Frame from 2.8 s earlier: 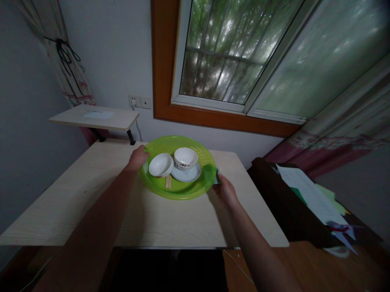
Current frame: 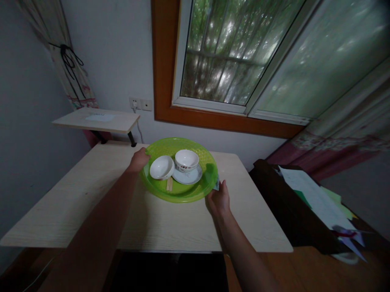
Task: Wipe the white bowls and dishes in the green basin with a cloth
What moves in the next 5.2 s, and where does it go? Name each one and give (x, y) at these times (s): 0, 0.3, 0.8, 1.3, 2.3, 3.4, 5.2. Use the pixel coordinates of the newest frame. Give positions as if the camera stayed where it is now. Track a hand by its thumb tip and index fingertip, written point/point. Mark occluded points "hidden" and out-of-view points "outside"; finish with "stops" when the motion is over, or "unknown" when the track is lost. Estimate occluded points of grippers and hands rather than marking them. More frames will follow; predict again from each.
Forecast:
small grey-blue cloth: (214, 180) (215, 179) (213, 166) (215, 179) (214, 175) (212, 167) (213, 173)
right hand: (221, 178)/(215, 178) (222, 176)/(215, 174) (221, 160)/(210, 156) (221, 178)/(215, 176) (221, 175)/(213, 173) (222, 165)/(210, 162) (224, 172)/(212, 168)

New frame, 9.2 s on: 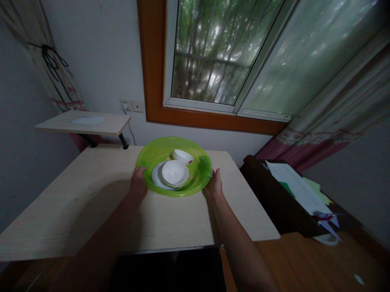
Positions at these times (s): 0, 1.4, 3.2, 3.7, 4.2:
small grey-blue cloth: (208, 168) (208, 167) (199, 152) (198, 149) (198, 149)
right hand: (217, 167)/(205, 164) (216, 167)/(204, 163) (200, 154)/(197, 153) (199, 151)/(198, 148) (198, 150)/(198, 148)

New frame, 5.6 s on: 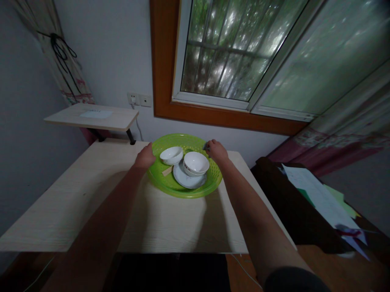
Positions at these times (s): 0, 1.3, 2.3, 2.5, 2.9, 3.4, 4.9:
small grey-blue cloth: (207, 148) (206, 147) (207, 148) (208, 147) (207, 147) (207, 146) (217, 150)
right hand: (208, 150)/(207, 147) (206, 149)/(205, 149) (208, 148)/(207, 148) (208, 147)/(208, 147) (208, 148)/(208, 148) (208, 148)/(208, 148) (217, 145)/(218, 147)

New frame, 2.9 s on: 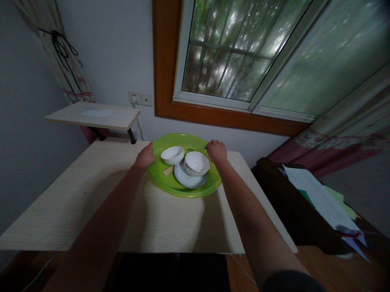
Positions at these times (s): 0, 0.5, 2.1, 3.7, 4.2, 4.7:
small grey-blue cloth: (208, 147) (208, 146) (218, 150) (224, 165) (225, 172) (225, 167)
right hand: (209, 147)/(209, 147) (209, 148)/(209, 148) (218, 145)/(219, 147) (224, 161)/(222, 160) (233, 167)/(226, 168) (233, 160)/(221, 160)

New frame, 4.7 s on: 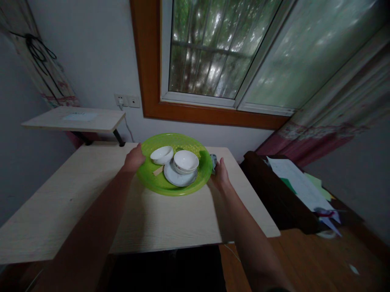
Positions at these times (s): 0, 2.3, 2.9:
small grey-blue cloth: (213, 162) (211, 156) (214, 173)
right hand: (219, 155)/(209, 156) (206, 157)/(200, 154) (213, 173)/(212, 166)

